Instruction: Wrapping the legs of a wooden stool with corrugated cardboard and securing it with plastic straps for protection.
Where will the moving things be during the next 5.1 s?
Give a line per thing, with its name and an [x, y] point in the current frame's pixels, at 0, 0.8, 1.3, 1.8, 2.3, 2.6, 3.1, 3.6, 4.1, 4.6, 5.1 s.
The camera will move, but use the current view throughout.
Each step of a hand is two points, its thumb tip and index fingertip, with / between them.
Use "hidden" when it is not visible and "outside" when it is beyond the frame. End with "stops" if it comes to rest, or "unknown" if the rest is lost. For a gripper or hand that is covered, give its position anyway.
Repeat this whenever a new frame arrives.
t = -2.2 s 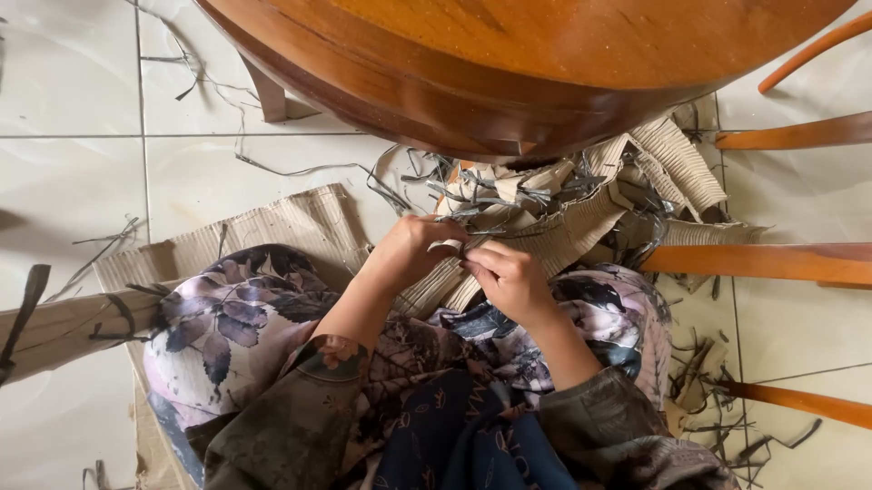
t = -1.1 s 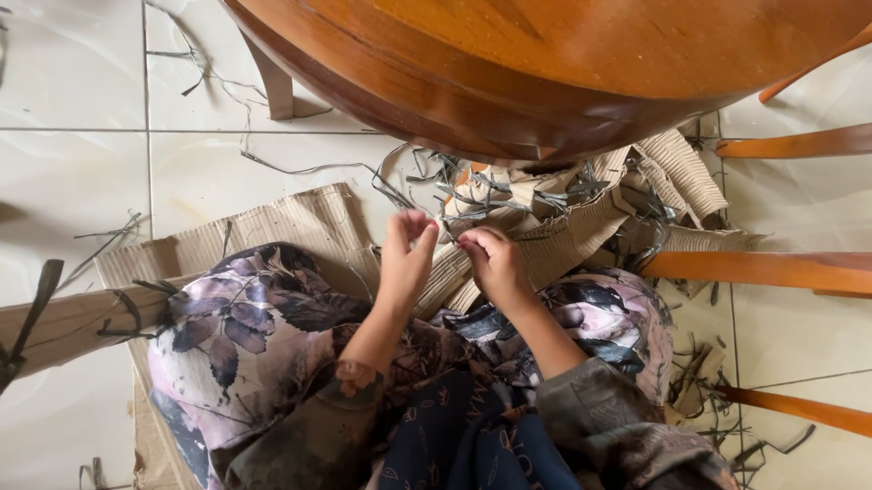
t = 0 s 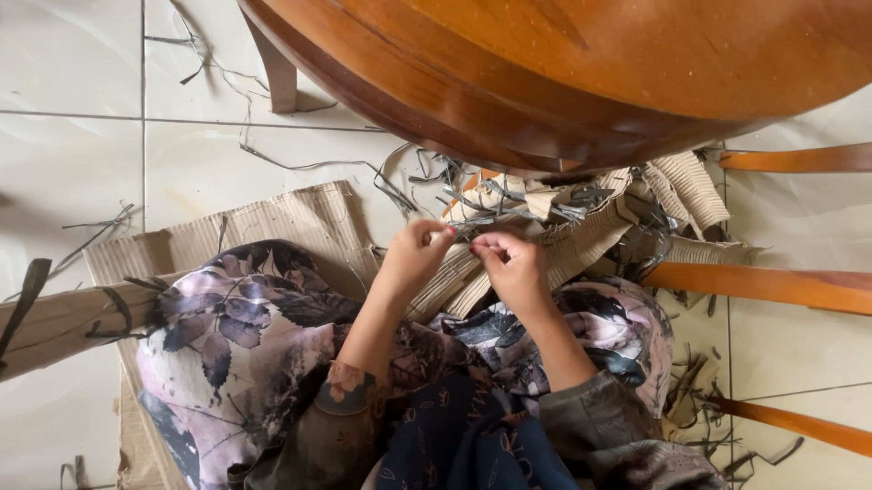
grey plastic strap: [463, 235] [457, 232] [457, 239] [456, 232] [458, 236] [460, 247] [454, 239] [451, 237] [450, 228] [444, 230] [450, 227]
left hand: [456, 233]/[448, 229] [439, 217]/[449, 224] [445, 240]/[447, 230] [442, 226]/[441, 231] [445, 241]/[445, 234] [449, 236]/[448, 234] [448, 225]/[445, 225] [451, 230]/[446, 222] [446, 235]/[447, 229] stops
right hand: [470, 248]/[471, 242] [471, 248]/[470, 243] [469, 249]/[470, 237] [470, 248]/[470, 239] [471, 247]/[472, 239] [470, 248]/[470, 240] [452, 258]/[452, 258] [452, 241]/[452, 244] [449, 233]/[454, 235] [449, 231]/[448, 227] [452, 233]/[450, 229]

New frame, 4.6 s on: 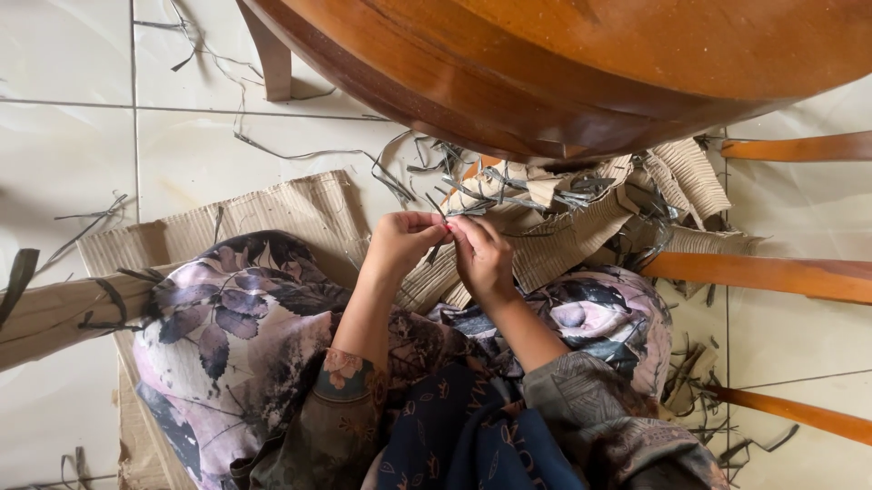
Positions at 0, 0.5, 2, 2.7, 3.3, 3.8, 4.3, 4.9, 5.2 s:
grey plastic strap: [446, 223] [452, 220] [465, 223] [492, 216] [506, 208] [487, 224] stops
grey plastic strap: hidden hidden hidden hidden hidden hidden hidden [438, 239] [467, 239]
folded corrugated cardboard strip: hidden hidden [482, 264] [482, 264] [482, 264] [558, 216] [545, 221] stops
left hand: [443, 229]/[443, 220] [445, 228]/[444, 220] [443, 201]/[443, 199] [461, 221]/[448, 214] [420, 242]/[417, 231] [483, 275]/[486, 268] [427, 204]/[428, 169] [428, 252]/[429, 255] [463, 253]/[462, 251]
right hand: [450, 224]/[450, 220] [454, 226]/[452, 222] [475, 242]/[477, 244] [505, 234]/[505, 225] [527, 201]/[524, 197] [532, 200]/[527, 206] [494, 185]/[496, 196] [477, 216]/[500, 211] [478, 234]/[479, 229]

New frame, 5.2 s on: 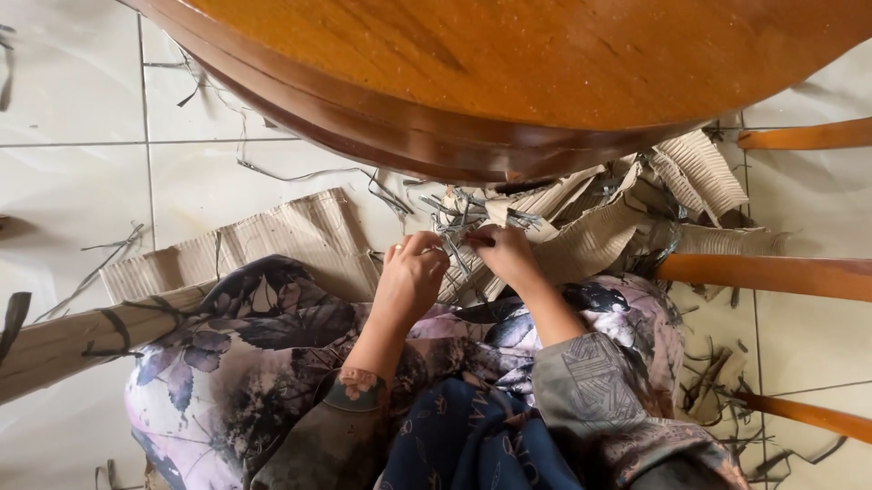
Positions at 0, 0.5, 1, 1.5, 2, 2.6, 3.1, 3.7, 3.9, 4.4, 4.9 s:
grey plastic strap: [452, 250] [454, 264] [446, 262] [442, 258] [445, 268] [434, 242] [461, 264] [452, 254] stops
left hand: [446, 266]/[445, 265] [452, 265]/[458, 255] [445, 261]/[455, 260] [431, 244]/[438, 239] [425, 243]/[442, 261] [389, 220]/[405, 221] [458, 252]/[453, 256] [441, 235]/[443, 234] [438, 243]/[439, 236] [448, 247]/[447, 246] [444, 249]/[444, 246]
right hand: [465, 243]/[467, 238] [468, 276]/[465, 267] [458, 258]/[453, 249] [456, 254]/[451, 259] [454, 270]/[448, 267] [479, 249]/[476, 247] [476, 266]/[468, 264] [464, 268]/[462, 261] [456, 272]/[453, 264] [473, 246]/[468, 242] [456, 259]/[455, 256]

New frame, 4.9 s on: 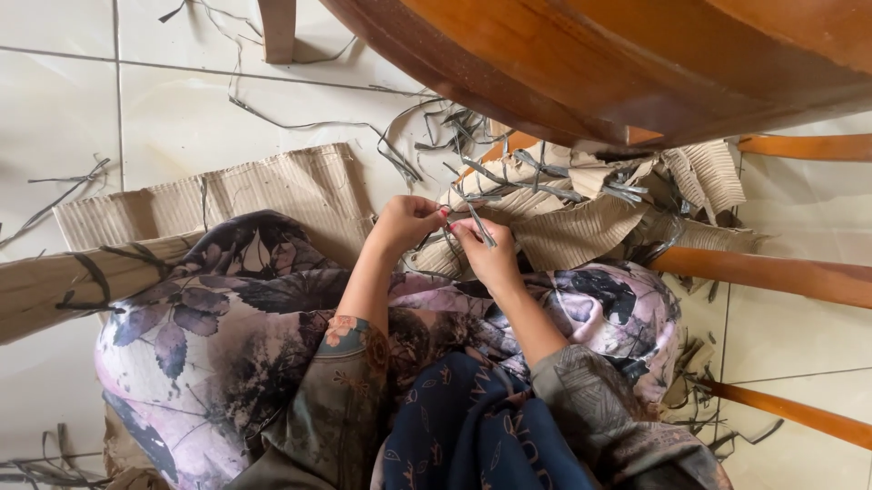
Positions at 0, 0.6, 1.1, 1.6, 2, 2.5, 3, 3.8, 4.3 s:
left hand: [442, 219]/[440, 216] [440, 223]/[442, 219] [443, 219]/[444, 223] [441, 217]/[442, 220] [443, 218]/[442, 215] [446, 214]/[443, 215] [440, 202]/[440, 200] [445, 197]/[447, 191] [454, 216]/[428, 202]
right hand: [455, 230]/[453, 228] [451, 211]/[446, 212] [455, 226]/[455, 215] [446, 221]/[445, 212] [452, 217]/[451, 215] [461, 218]/[463, 217] [460, 234]/[461, 228] [465, 255]/[461, 269] [478, 253]/[475, 255]

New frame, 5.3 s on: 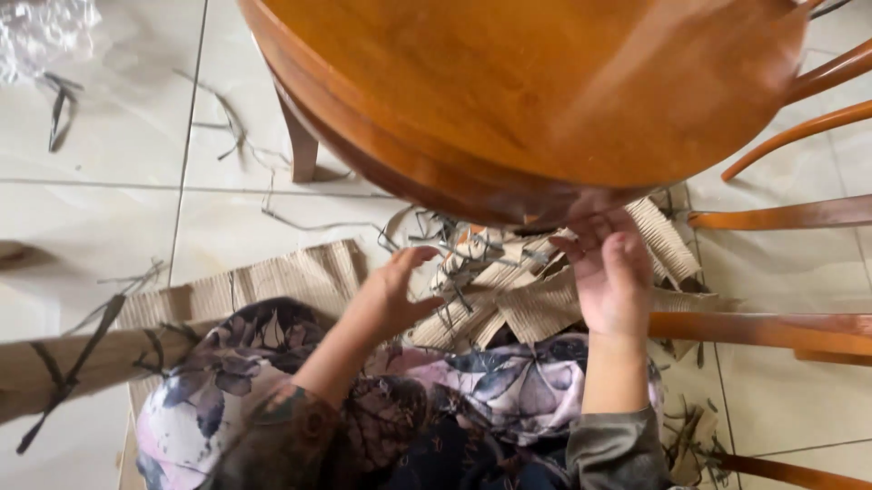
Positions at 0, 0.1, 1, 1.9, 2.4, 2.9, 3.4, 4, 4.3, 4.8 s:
round wooden chair: [525, 98] [510, 85] [469, 57] [540, 28] [482, 32] [444, 27] [429, 69] [352, 70] [399, 53] outside
left hand: [437, 304]/[436, 250] [476, 295]/[466, 234] [397, 268]/[393, 247] [393, 258]/[400, 184] [347, 247]/[334, 220] [326, 239]/[316, 208] [393, 333]/[397, 331] [429, 228]/[461, 221] [438, 233]/[456, 278] [270, 160]/[337, 107]
right hand: [619, 235]/[595, 196] [651, 219]/[617, 188] [492, 261]/[514, 220] [542, 238]/[550, 209] [437, 272]/[474, 180] [440, 290]/[447, 222] [520, 249]/[537, 231] [473, 256]/[484, 242] [489, 278]/[502, 263] [427, 294]/[456, 275]

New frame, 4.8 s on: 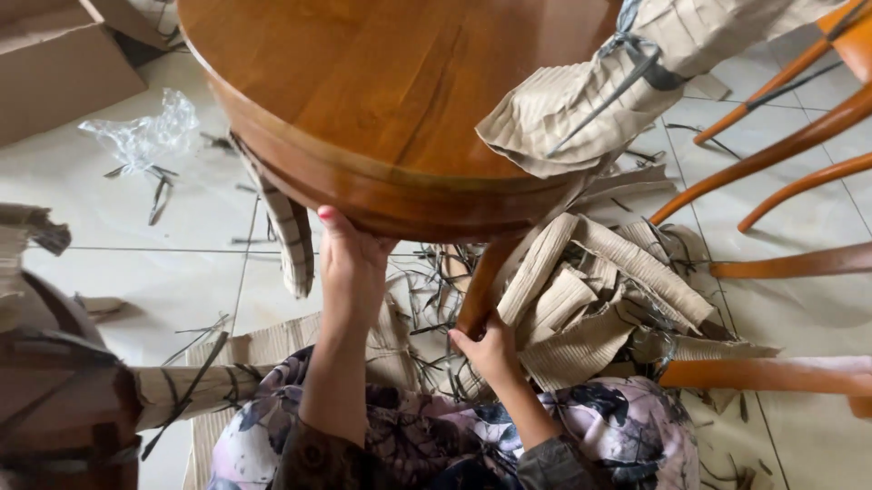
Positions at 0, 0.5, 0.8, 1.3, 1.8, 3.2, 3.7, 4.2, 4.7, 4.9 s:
round wooden chair: [402, 106] [414, 119] [388, 123] [390, 128] [419, 130] [436, 152] stops
folded corrugated cardboard strip: [537, 268] [537, 268] [537, 268] [537, 268] [537, 268] [537, 268] [537, 268] [532, 287] [531, 295] [531, 286]
left hand: [323, 217]/[366, 182] [276, 205]/[321, 170] [392, 265]/[376, 250] [453, 290]/[448, 281] [463, 286]/[431, 256] [439, 393]/[434, 372] [447, 392]/[441, 370] [495, 401]/[499, 350] [485, 419]/[483, 406] [486, 404]/[484, 402]
right hand: [447, 331]/[473, 315] [422, 335]/[445, 318] [461, 289]/[475, 289] [575, 204]/[551, 174] [495, 261]/[494, 252] [452, 315]/[447, 302] [502, 346]/[501, 346] [550, 305]/[554, 296] [460, 330]/[449, 298] [463, 311]/[459, 292]

